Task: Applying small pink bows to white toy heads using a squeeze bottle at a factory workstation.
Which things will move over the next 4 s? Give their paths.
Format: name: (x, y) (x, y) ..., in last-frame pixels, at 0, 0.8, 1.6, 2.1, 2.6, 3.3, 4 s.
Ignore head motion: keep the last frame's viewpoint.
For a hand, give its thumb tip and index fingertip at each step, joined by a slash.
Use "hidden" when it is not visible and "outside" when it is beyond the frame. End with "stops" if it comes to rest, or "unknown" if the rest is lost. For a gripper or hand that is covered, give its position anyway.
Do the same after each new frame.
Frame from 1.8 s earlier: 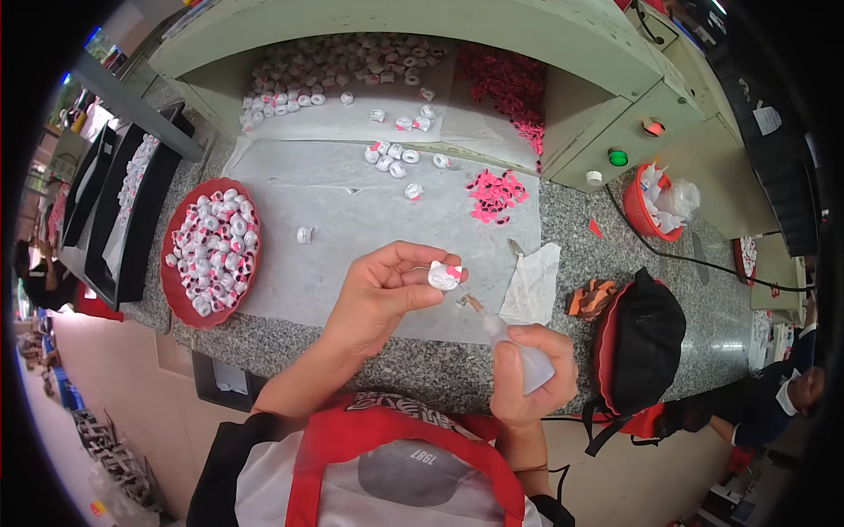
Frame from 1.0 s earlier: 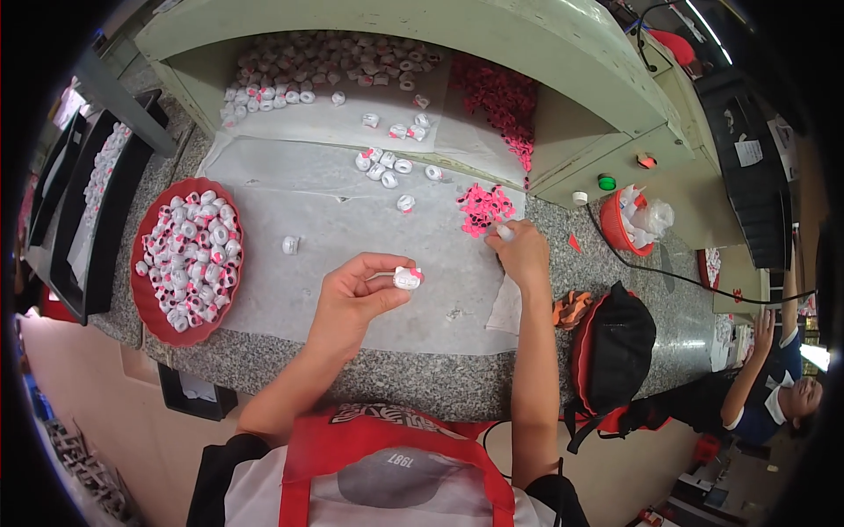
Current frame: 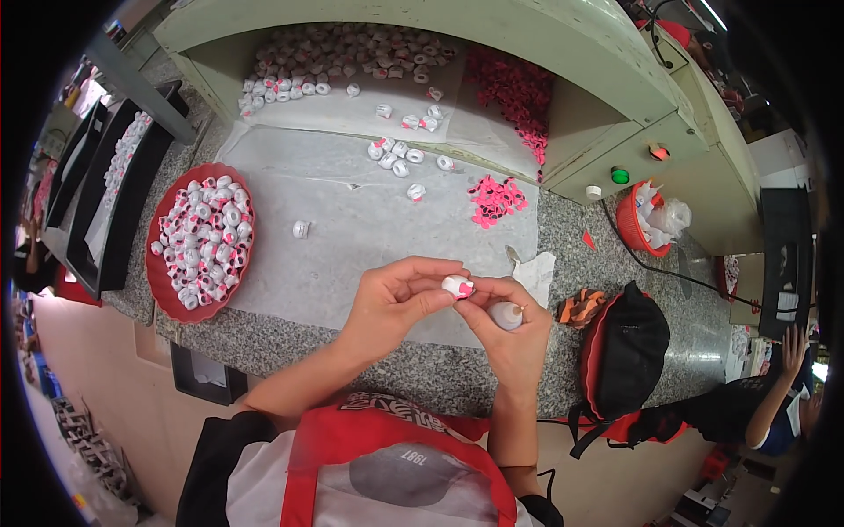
translucent glue squeeze bottle: (506, 315) (476, 335) (480, 301) (492, 308) (536, 324) (521, 323) (567, 373)
white toy head: (456, 286) (423, 323) hidden hidden hidden hidden hidden
white toy head: (417, 192) (417, 192) (417, 192) (414, 186) (436, 268) (451, 269) (494, 282)
left hand: (449, 297)/(461, 273) (415, 330)/(421, 307) (234, 219)/(224, 208) (415, 194)/(415, 177) (430, 273)/(440, 239) (437, 269)/(443, 237) (479, 296)/(482, 257)
right hand: (462, 302)/(475, 287) (431, 328)/(435, 314) (443, 284)/(448, 282) (465, 299)/(483, 279) (525, 323)/(542, 298) (507, 323)/(523, 298) (550, 362)/(565, 343)

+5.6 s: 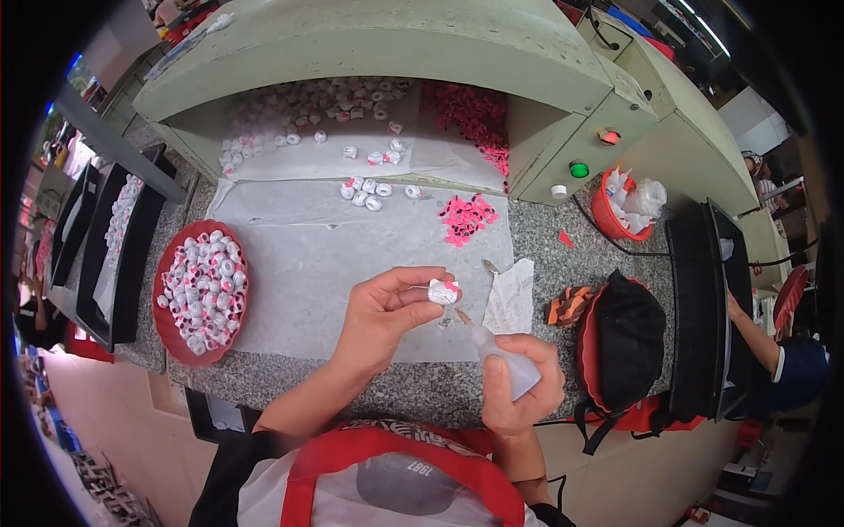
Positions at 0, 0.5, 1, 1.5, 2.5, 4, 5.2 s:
translucent glue squeeze bottle: (509, 366) (507, 366) (467, 258) (567, 303) hidden (442, 251) (460, 314)
white toy head: (443, 291) (435, 292) (377, 271) (375, 266) (393, 281) (354, 266) (407, 292)
left hand: (435, 309)/(439, 272) (427, 310)/(432, 272) (379, 282)/(377, 255) (376, 277)/(377, 254) (390, 290)/(393, 261) (349, 275)/(348, 250) (406, 310)/(405, 278)
right hand: (488, 358)/(505, 340) (488, 357)/(504, 341) (454, 263)/(472, 253) (538, 294)/(564, 268) unknown

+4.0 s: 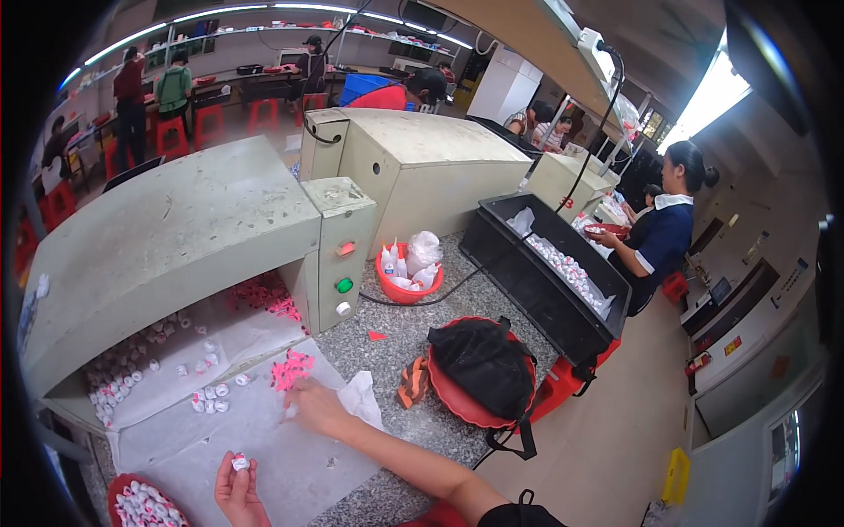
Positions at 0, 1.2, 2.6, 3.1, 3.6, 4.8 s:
translucent glue squeeze bottle: (293, 408) (324, 457) (318, 455) (324, 462) (328, 462) (330, 458)
white toy head: (240, 462) (284, 463) (283, 464) (292, 468) (295, 475) hidden
left hand: (241, 472)/(228, 453) (293, 476)/(275, 454) (281, 470)/(271, 453) (280, 468)/(269, 453) (295, 479)/(283, 469) (189, 518)/(176, 510)
right hand: (291, 417)/(292, 404) (299, 472)/(297, 465) (297, 465)/(296, 458) (302, 474)/(294, 463) (300, 475)/(300, 473) (301, 469)/(299, 464)

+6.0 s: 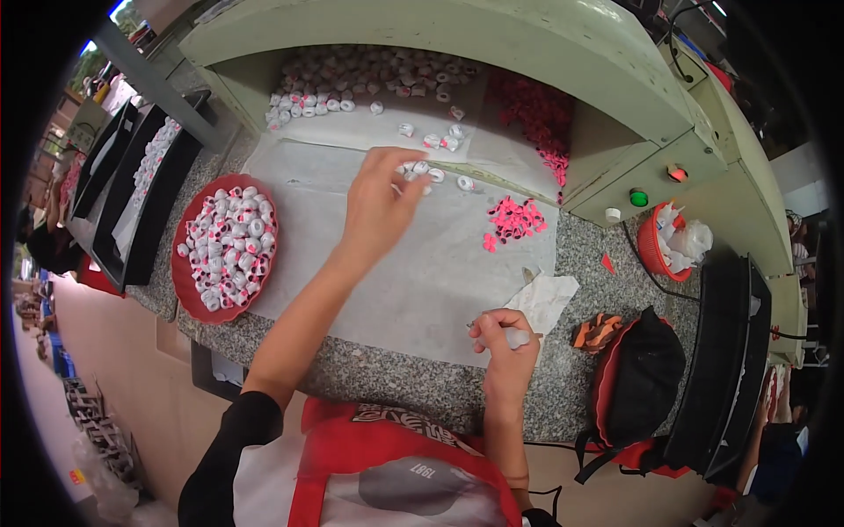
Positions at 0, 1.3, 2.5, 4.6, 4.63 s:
translucent glue squeeze bottle: (514, 339) (527, 375) (528, 382) (545, 361) (548, 368)
left hand: (438, 201)/(429, 179) (462, 304)/(469, 266) (451, 303)/(463, 270) (470, 315)/(481, 275) (468, 315)/(479, 275)
right hand: (486, 318)/(488, 318) (507, 364)/(533, 348) (509, 373)/(528, 357) (525, 356)/(552, 332) (524, 362)/(552, 340)

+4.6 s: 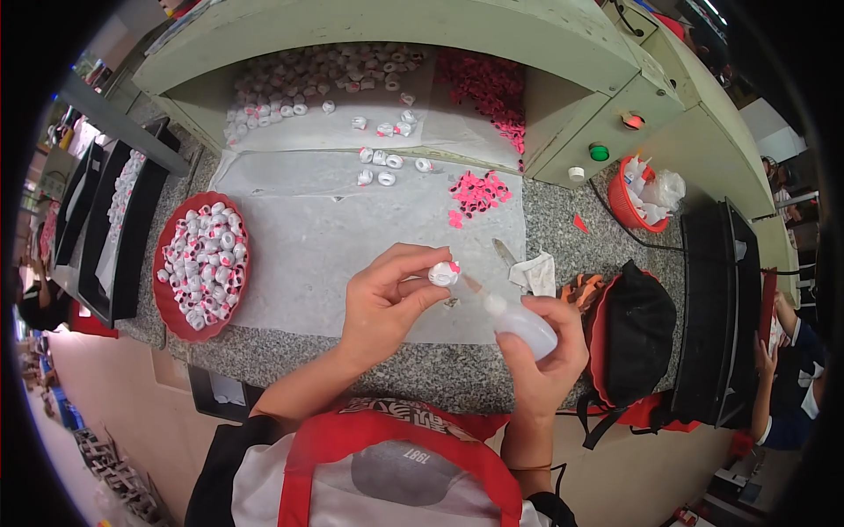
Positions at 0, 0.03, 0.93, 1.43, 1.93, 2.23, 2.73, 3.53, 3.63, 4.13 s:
translucent glue squeeze bottle: (524, 328) (527, 335) (508, 357) (512, 356) (509, 358) (504, 271) (500, 236) (473, 287) (472, 290) (480, 283)
white toy head: (444, 274) (444, 273) (443, 277) (439, 276) (440, 280) (402, 264) (405, 263) (414, 268) (414, 272) (431, 265)
small pink bow: hidden hidden hidden hidden hidden hidden (473, 230) (425, 266) (423, 272) (438, 266)
left hand: (441, 293)/(446, 252) (439, 293)/(443, 252) (436, 295)/(439, 254) (434, 296)/(438, 255) (437, 299)/(441, 259) (404, 286)/(405, 252) (404, 282)/(404, 251) (405, 288)/(410, 254) (407, 286)/(415, 256) (426, 276)/(433, 254)
right hand: (503, 327)/(527, 298) (502, 332)/(527, 306) (491, 342)/(508, 328) (493, 348)/(509, 330) (491, 350)/(506, 333) (499, 273)/(502, 265) (478, 234)/(482, 230) (426, 279)/(434, 269) (429, 281)/(437, 266) (442, 280)/(444, 262)

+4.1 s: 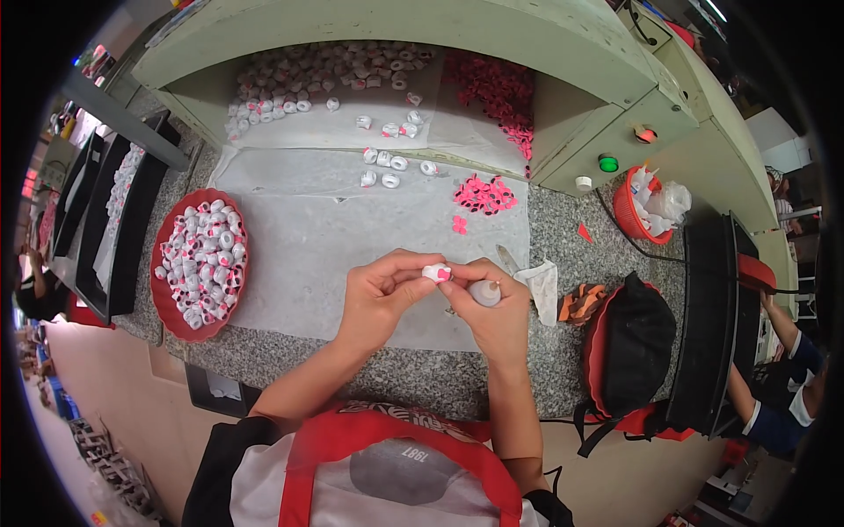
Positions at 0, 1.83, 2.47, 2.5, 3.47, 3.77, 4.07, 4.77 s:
translucent glue squeeze bottle: (485, 292) (436, 295) (505, 304) (513, 315) (507, 365) (504, 369) (502, 371) (511, 371)
white toy head: (369, 179) (369, 179) (407, 261) (415, 269) (436, 285) stops
left hand: (431, 284)/(438, 262) (201, 234)/(195, 217) (399, 269)/(406, 239) (405, 276)/(411, 247) (429, 302)/(433, 268) (424, 299)/(428, 266) (425, 306)/(427, 271) (422, 302)/(423, 263)
right hand: (446, 289)/(449, 271) (397, 285)/(401, 275) (487, 316)/(503, 287) (495, 320)/(509, 291) (486, 356)/(504, 337) (481, 357)/(499, 339) (479, 358)/(503, 340) (487, 357)/(509, 340)

